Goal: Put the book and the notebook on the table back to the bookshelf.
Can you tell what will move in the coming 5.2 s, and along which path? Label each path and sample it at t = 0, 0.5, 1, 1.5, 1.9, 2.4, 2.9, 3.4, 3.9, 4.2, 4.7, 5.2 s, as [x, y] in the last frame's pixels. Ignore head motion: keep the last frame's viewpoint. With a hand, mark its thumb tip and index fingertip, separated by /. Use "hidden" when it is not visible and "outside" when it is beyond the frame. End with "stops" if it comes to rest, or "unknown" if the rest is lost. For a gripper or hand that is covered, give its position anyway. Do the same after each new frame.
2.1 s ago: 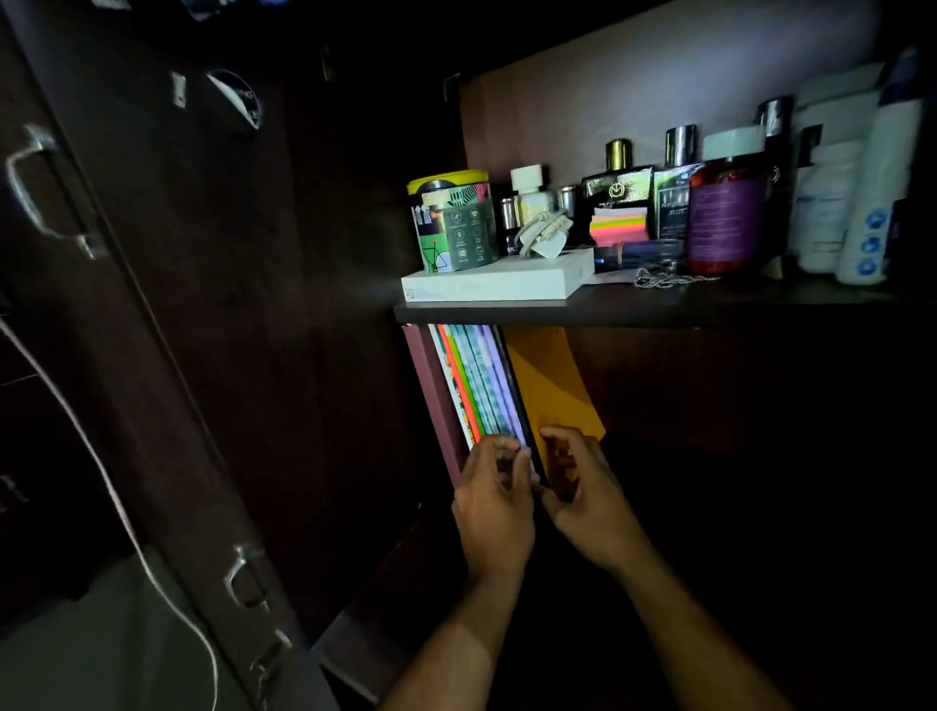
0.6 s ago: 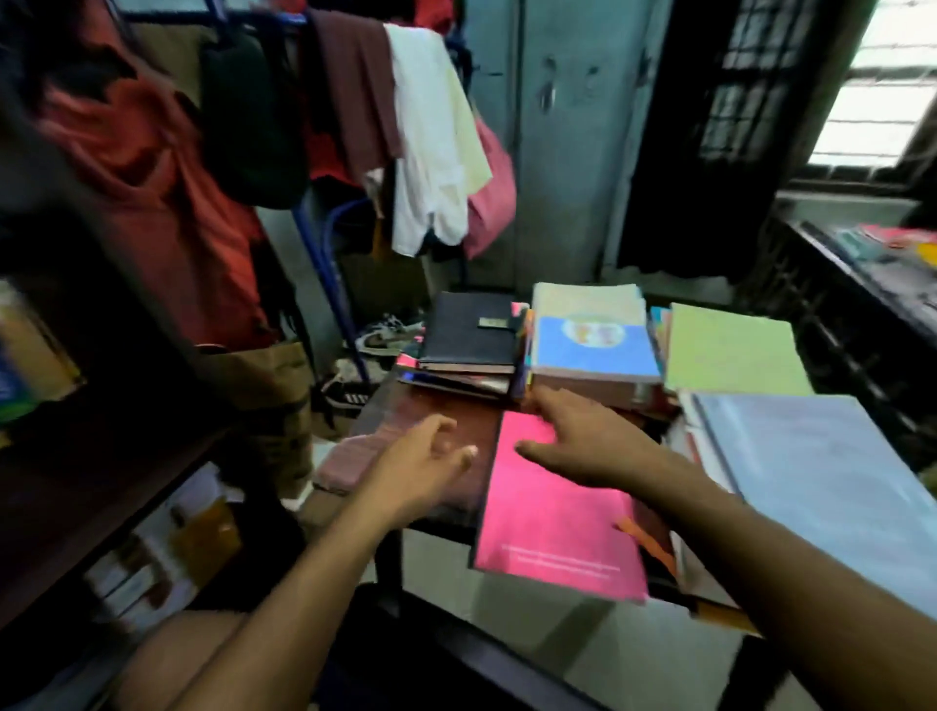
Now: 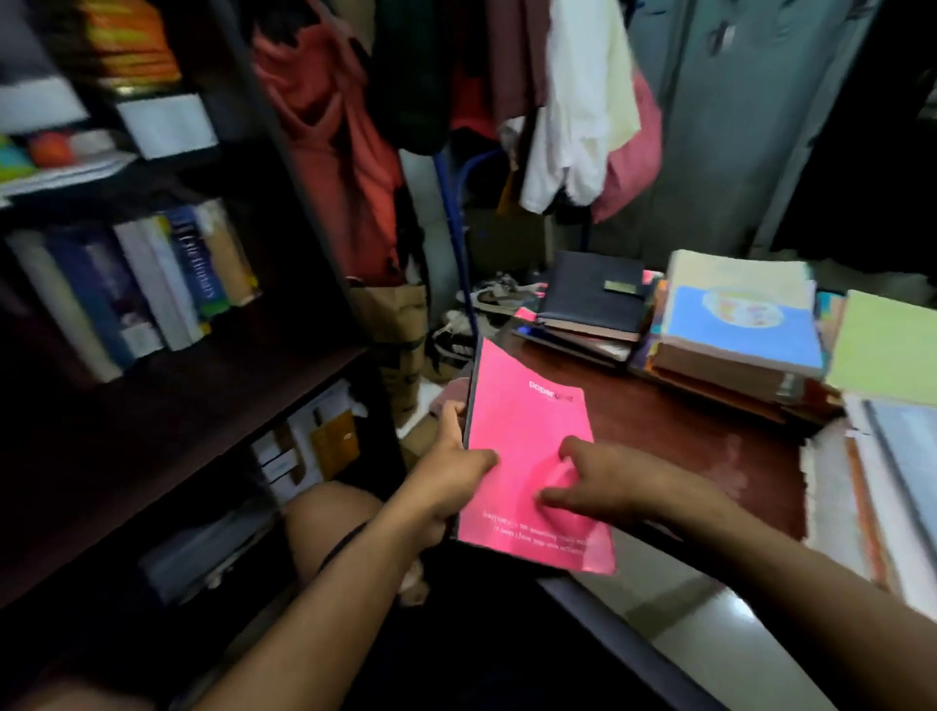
pink notebook: [530, 462] outside outside outside outside outside outside outside stops
grey First Flight book bundle: [908, 476] [908, 476] [908, 476] [908, 476] [908, 476] [908, 476] [908, 476] [908, 476] [908, 476] [908, 476] [887, 522] [879, 531]
orange and yellow notebook stack: [833, 641] [833, 641] [833, 641] [833, 641] [833, 641] [833, 641] [833, 641] [833, 641] [833, 641] [833, 641] [854, 669] [873, 682]
left hand: [492, 453]/[480, 423] outside outside outside outside outside outside outside [674, 299]/[685, 299] [873, 397]/[803, 403] outside/[878, 486] [907, 539]/[861, 503]
right hand: [535, 493]/[564, 460] outside outside outside outside outside outside outside [675, 319]/[663, 273] outside outside outside

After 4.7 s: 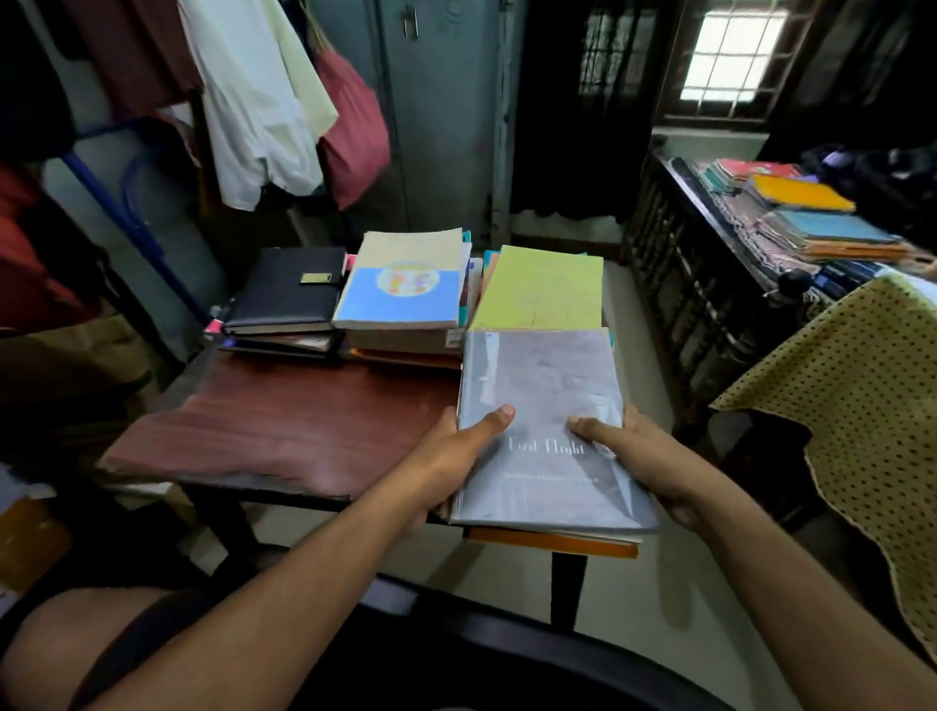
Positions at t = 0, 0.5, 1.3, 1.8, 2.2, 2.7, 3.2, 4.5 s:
grey First Flight book bundle: [546, 425] [538, 435] [267, 426] [251, 443] [239, 448] [91, 497] outside outside
orange and yellow notebook stack: [553, 542] [550, 549] [353, 505] [346, 395] [345, 511] [345, 511] hidden hidden
left hand: [514, 408]/[494, 408] [496, 447]/[485, 425] [212, 429]/[212, 399] [203, 442]/[193, 415] [192, 450]/[180, 413] [33, 532]/[48, 521] unknown
right hand: [569, 425]/[572, 409] [556, 427]/[580, 402] [280, 425]/[320, 393] [269, 436]/[316, 384] [263, 445]/[313, 375] [89, 487]/[125, 430] outside outside

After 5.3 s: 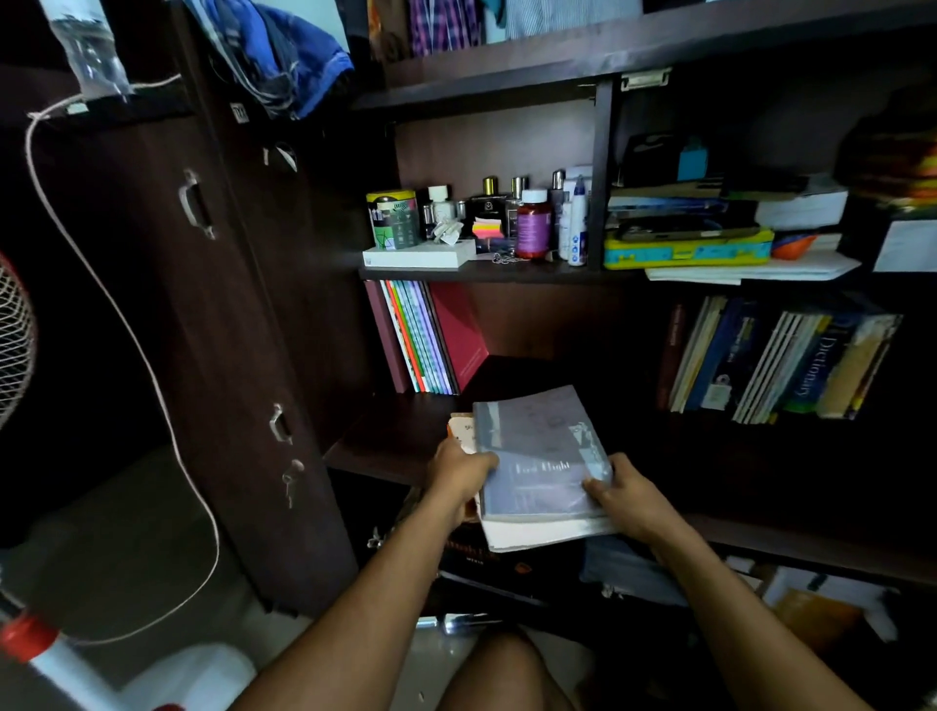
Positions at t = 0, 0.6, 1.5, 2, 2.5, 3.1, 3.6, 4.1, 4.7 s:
grey First Flight book bundle: [539, 460] [560, 374] [451, 345] [469, 334] [473, 323] [469, 337] stops
plain orange notebook: [449, 436] [449, 436] [506, 463] [509, 463] [519, 455] [505, 459] [545, 462] [699, 480] [803, 439]
orange notebook with cartoon sticker: hidden hidden hidden hidden hidden [508, 518] [549, 521] [682, 546] [691, 477]
left hand: [499, 461]/[485, 455] [516, 403]/[469, 353] [434, 381]/[428, 388] [473, 343]/[458, 358] [480, 335]/[458, 337] [467, 430]/[452, 427] [530, 454]/[500, 439] [677, 463]/[654, 420] [677, 438]/[658, 415]
right hand: [585, 479]/[596, 474] [589, 423]/[592, 389] [478, 446]/[482, 415] [480, 447]/[485, 417] [480, 447]/[484, 417] [510, 422]/[521, 407] [558, 433]/[576, 416] [727, 473]/[778, 472] [852, 454]/[888, 463]

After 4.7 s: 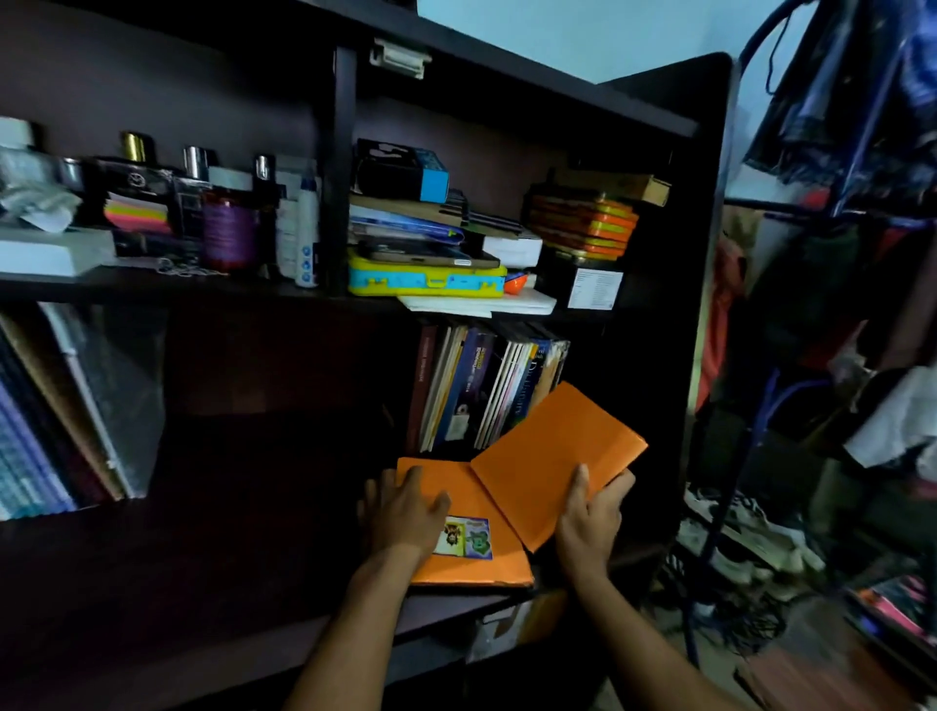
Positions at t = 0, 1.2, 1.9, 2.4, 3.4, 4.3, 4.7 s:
plain orange notebook: [556, 462] [602, 434] [553, 404] [542, 407] [516, 383] stops
orange notebook with cartoon sticker: [461, 525] [463, 530] [467, 525] [465, 525] [463, 521] [598, 411] [536, 407]
left hand: [443, 485]/[416, 462] [434, 526]/[410, 488] [441, 506]/[420, 468] [422, 475]/[389, 420] [456, 479]/[434, 472] [429, 415]/[432, 416] [429, 427]/[398, 372]
right hand: [587, 466]/[604, 466] [589, 474]/[609, 455] [543, 432]/[560, 402] [535, 443]/[551, 410] [493, 488]/[519, 471] [591, 456]/[592, 449] [550, 454]/[550, 431]

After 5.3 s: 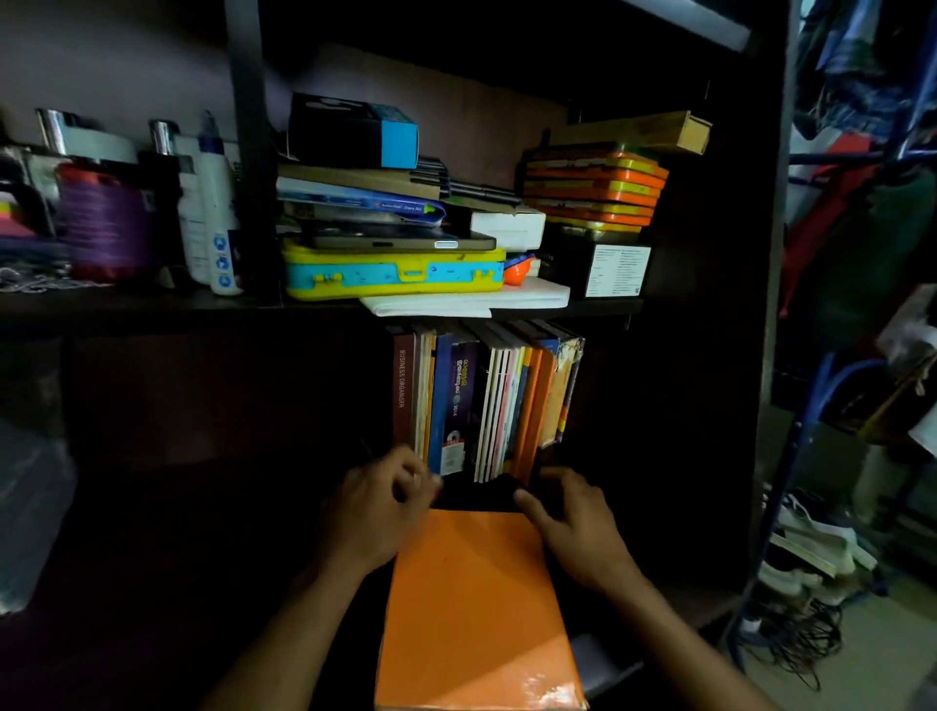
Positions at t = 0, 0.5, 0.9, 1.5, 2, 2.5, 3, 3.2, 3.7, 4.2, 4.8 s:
plain orange notebook: [476, 613] [493, 573] [640, 468] [570, 428] [545, 385] [535, 392] [538, 388] [536, 391] [534, 404] stops
left hand: [443, 475]/[428, 462] [482, 490]/[451, 454] [405, 440]/[361, 399] [417, 463]/[372, 394] [421, 468]/[375, 395] [429, 473]/[376, 395] [425, 475]/[378, 399] [427, 478]/[379, 398] [426, 498]/[381, 431] outside outside
right hand: [517, 491]/[536, 475] [522, 525]/[535, 482] [670, 470]/[676, 456] [578, 443]/[581, 421] [525, 392]/[529, 387] [512, 457]/[519, 424] [505, 457]/[515, 434] [498, 466]/[518, 426] [530, 515]/[538, 481] outside outside

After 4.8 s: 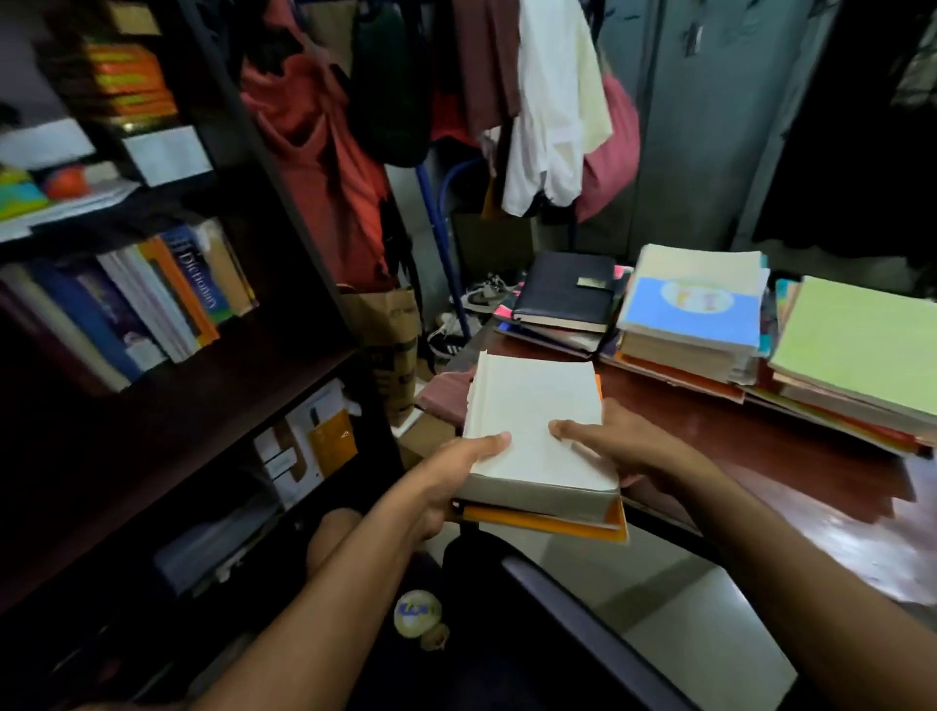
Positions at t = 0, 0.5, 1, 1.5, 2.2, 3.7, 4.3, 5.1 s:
thick white book: [539, 430] [130, 433] outside outside outside outside outside outside
orange and yellow notebook stack: [549, 523] [196, 531] [25, 639] [39, 619] [39, 619] outside outside outside
left hand: [509, 434]/[504, 449] [118, 463]/[97, 446] outside outside outside [43, 579]/[5, 522] outside outside
right hand: [543, 425]/[572, 422] [171, 431]/[187, 402] [7, 561]/[56, 496] [54, 521]/[75, 468] [108, 501]/[101, 464] outside/[40, 376] outside outside/[5, 373]

